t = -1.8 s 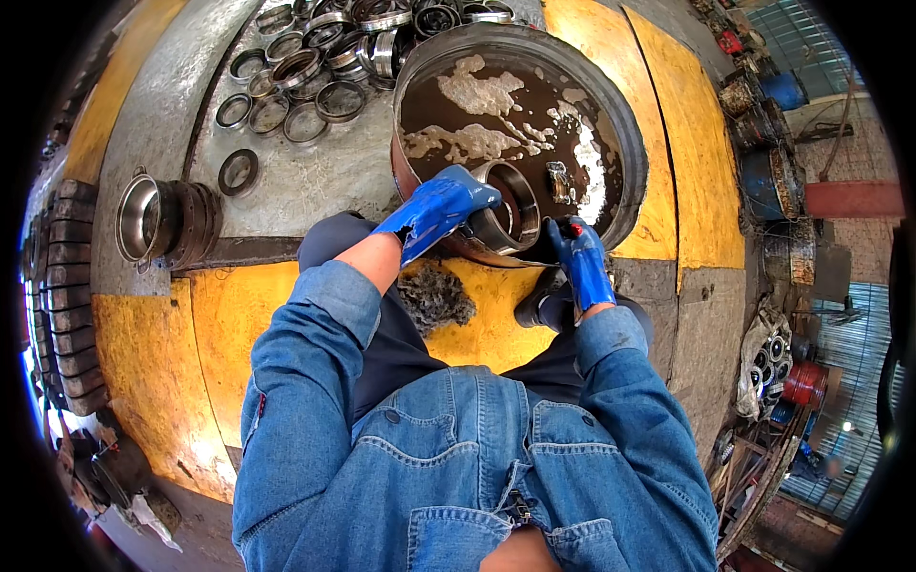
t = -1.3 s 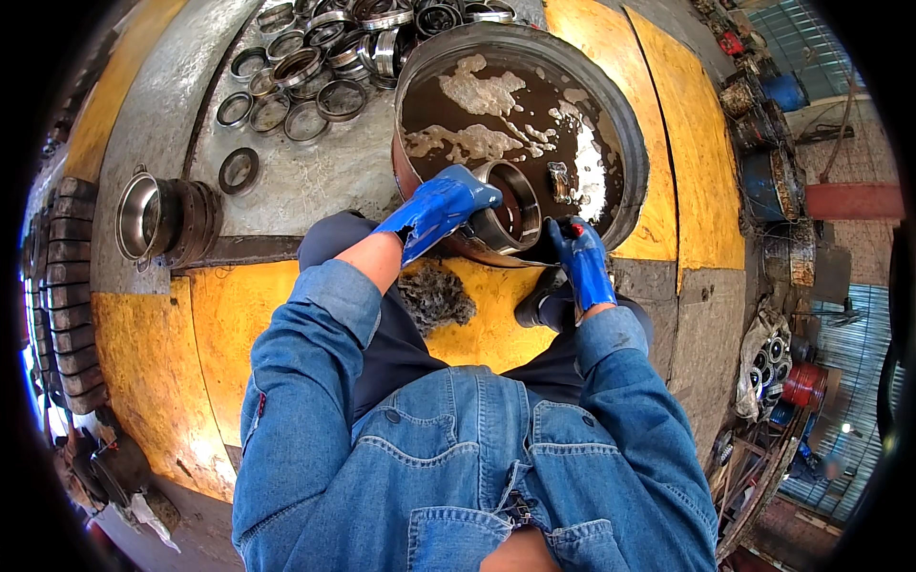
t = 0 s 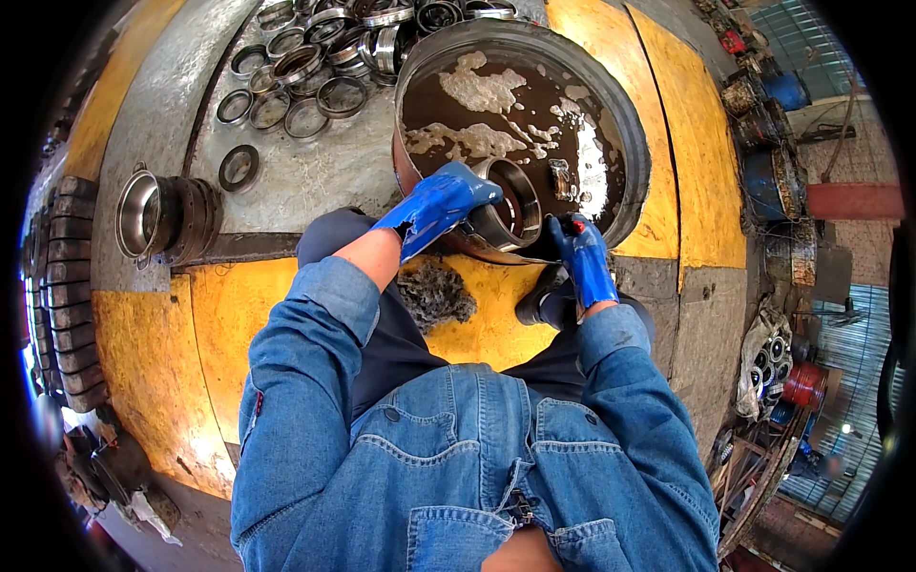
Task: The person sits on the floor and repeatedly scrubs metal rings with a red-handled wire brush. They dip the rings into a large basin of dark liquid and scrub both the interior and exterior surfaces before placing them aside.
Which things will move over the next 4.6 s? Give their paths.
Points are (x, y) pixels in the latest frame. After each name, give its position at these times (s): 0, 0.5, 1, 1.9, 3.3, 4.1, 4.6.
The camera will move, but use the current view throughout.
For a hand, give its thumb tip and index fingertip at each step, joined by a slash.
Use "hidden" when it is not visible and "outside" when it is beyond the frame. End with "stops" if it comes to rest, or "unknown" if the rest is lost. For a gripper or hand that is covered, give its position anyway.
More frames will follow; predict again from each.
large steel bearing ring: (504, 203) (505, 192) outside hidden hidden hidden hidden
red-handled wire brush: (572, 225) (576, 228) (562, 229) (511, 225) (570, 184) (557, 196) (490, 143)
oily steel bearing ring: (561, 179) (561, 179) (561, 179) (565, 186) (495, 180) (492, 182) (457, 185)
left hand: (498, 192)/(481, 197) (494, 184)/(493, 196) outside (566, 189)/(550, 180) (475, 194)/(474, 166) (466, 195)/(464, 173) (458, 198)/(455, 172)
right hand: (551, 221)/(559, 223) (554, 221)/(561, 223) (547, 221)/(553, 222) (518, 236)/(518, 231) (563, 182)/(565, 189) (547, 187)/(552, 195) (485, 149)/(493, 145)

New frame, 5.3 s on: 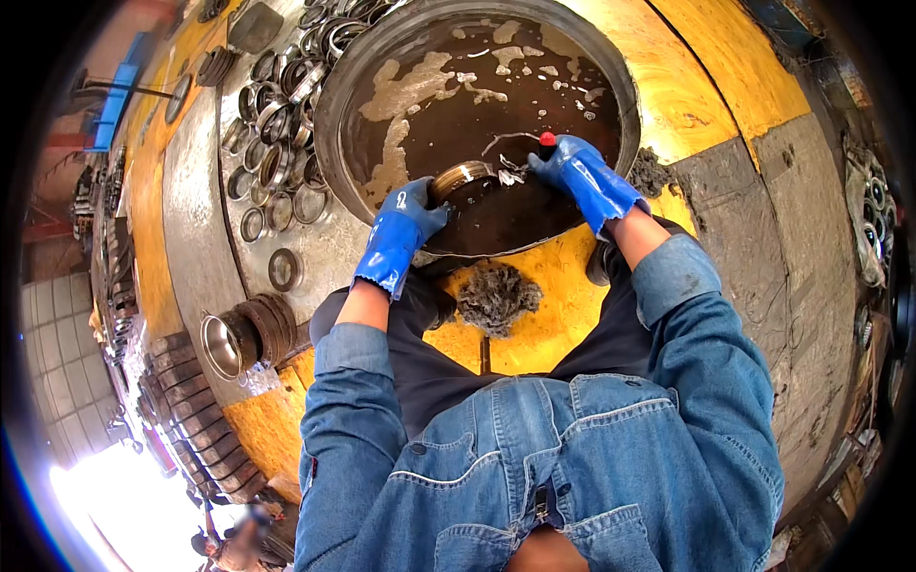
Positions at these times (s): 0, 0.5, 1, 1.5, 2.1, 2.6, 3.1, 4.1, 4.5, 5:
red-handled wire brush: (541, 154) (510, 150) (510, 137) (518, 144) (526, 140) (509, 131) (508, 144) (518, 141) (474, 135) (494, 143)
oily steel bearing ring: (462, 183) (452, 188) (451, 185) (471, 181) (457, 183) (450, 184) (439, 188) (449, 186) (434, 190) (437, 193)
left hand: (442, 209)/(436, 189) (438, 213)/(432, 188) (436, 214)/(430, 192) (465, 194)/(453, 167) (437, 209)/(425, 186) stops
right hand: (523, 153)/(539, 155) (477, 158)/(495, 169) (490, 135)/(501, 152) (506, 147)/(523, 150) (498, 145)/(516, 146) (483, 137)/(502, 145) (494, 148)/(499, 160) (491, 148)/(511, 155) (458, 146)/(477, 149) (473, 154)/(486, 166)

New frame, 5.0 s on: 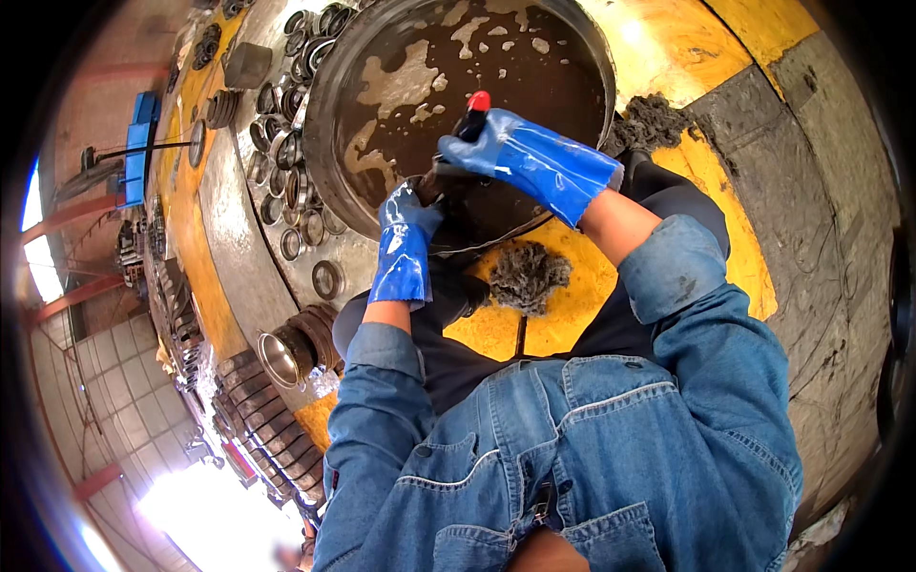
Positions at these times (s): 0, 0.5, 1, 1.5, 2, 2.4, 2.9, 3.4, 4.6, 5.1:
red-handled wire brush: (465, 132) (495, 114) (493, 124) (481, 109) (499, 123) (505, 108) (490, 126) (465, 110) (435, 158) (429, 146)
oily steel bearing ring: (437, 187) (458, 171) (449, 177) (448, 175) (451, 175) (465, 167) (447, 176) (444, 176) (426, 198) (432, 191)
left hand: (444, 200)/(426, 184) (452, 188)/(438, 168) (448, 198)/(429, 180) (453, 199)/(429, 175) (448, 196)/(425, 173) (456, 187)/(436, 164) (453, 198)/(430, 176) (453, 197)/(422, 169) (445, 201)/(426, 183) (450, 198)/(424, 173)
right hand: (443, 148)/(466, 154) (480, 124)/(496, 123) (470, 135)/(492, 133) (453, 129)/(476, 126) (481, 133)/(496, 131) (478, 126)/(498, 126) (466, 137)/(488, 134) (441, 126)/(463, 125) (422, 167)/(440, 159) (413, 156)/(437, 146)

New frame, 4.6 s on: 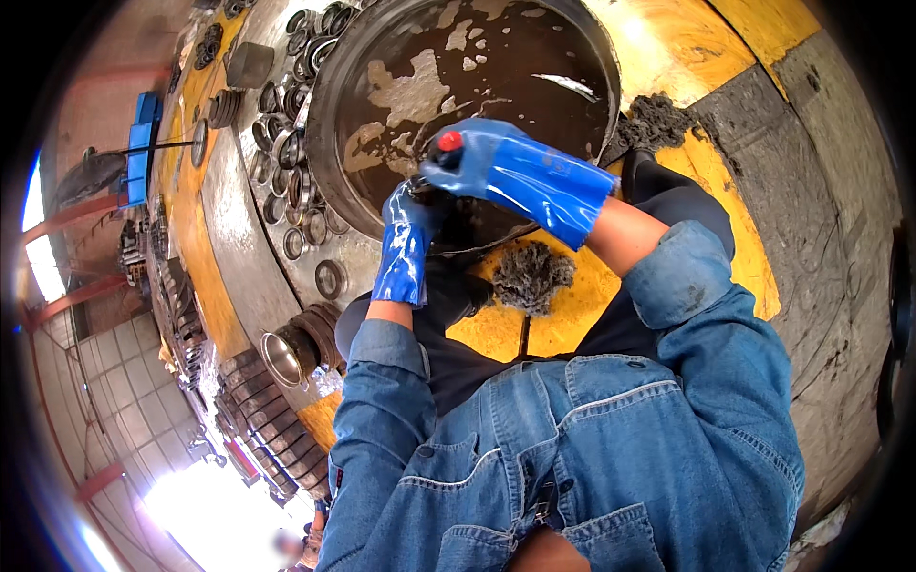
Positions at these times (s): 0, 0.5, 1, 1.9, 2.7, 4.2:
red-handled wire brush: (445, 154) (440, 142) (463, 126) (451, 145) (430, 126) (461, 140)
right hand: (432, 163)/(450, 155) (423, 152)/(447, 142) (444, 138)/(467, 143) (434, 155)/(458, 150) (416, 141)/(443, 139) (443, 145)/(463, 145)

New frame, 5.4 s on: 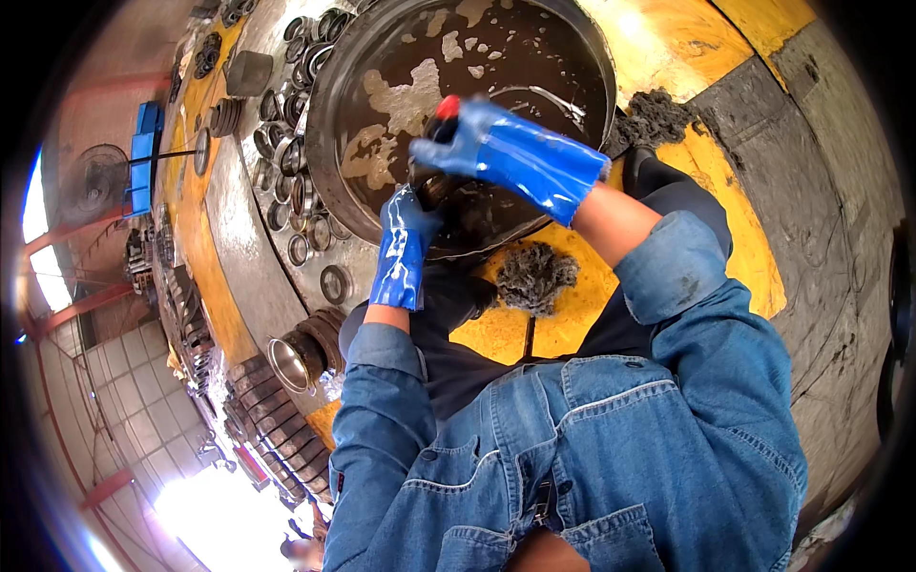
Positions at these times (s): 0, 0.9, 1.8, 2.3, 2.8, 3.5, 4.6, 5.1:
red-handled wire brush: (439, 133) (496, 129) (502, 111) (504, 120) (469, 130) (508, 122) (488, 205) (479, 147)
oily steel bearing ring: (437, 187) (455, 177) (450, 178) (450, 192) (452, 193) stops
left hand: (446, 203)/(429, 184) (455, 195)/(435, 163) (452, 200)/(433, 180) (446, 188)/(438, 185) (446, 200)/(437, 187) (448, 182)/(450, 187) (445, 174)/(443, 180) (440, 173)/(436, 184)
right hand: (420, 155)/(453, 148) (482, 143)/(505, 143) (468, 127)/(494, 133) (484, 120)/(505, 119) (443, 139)/(460, 140) (488, 129)/(514, 136) (466, 180)/(472, 168) (455, 169)/(466, 180)

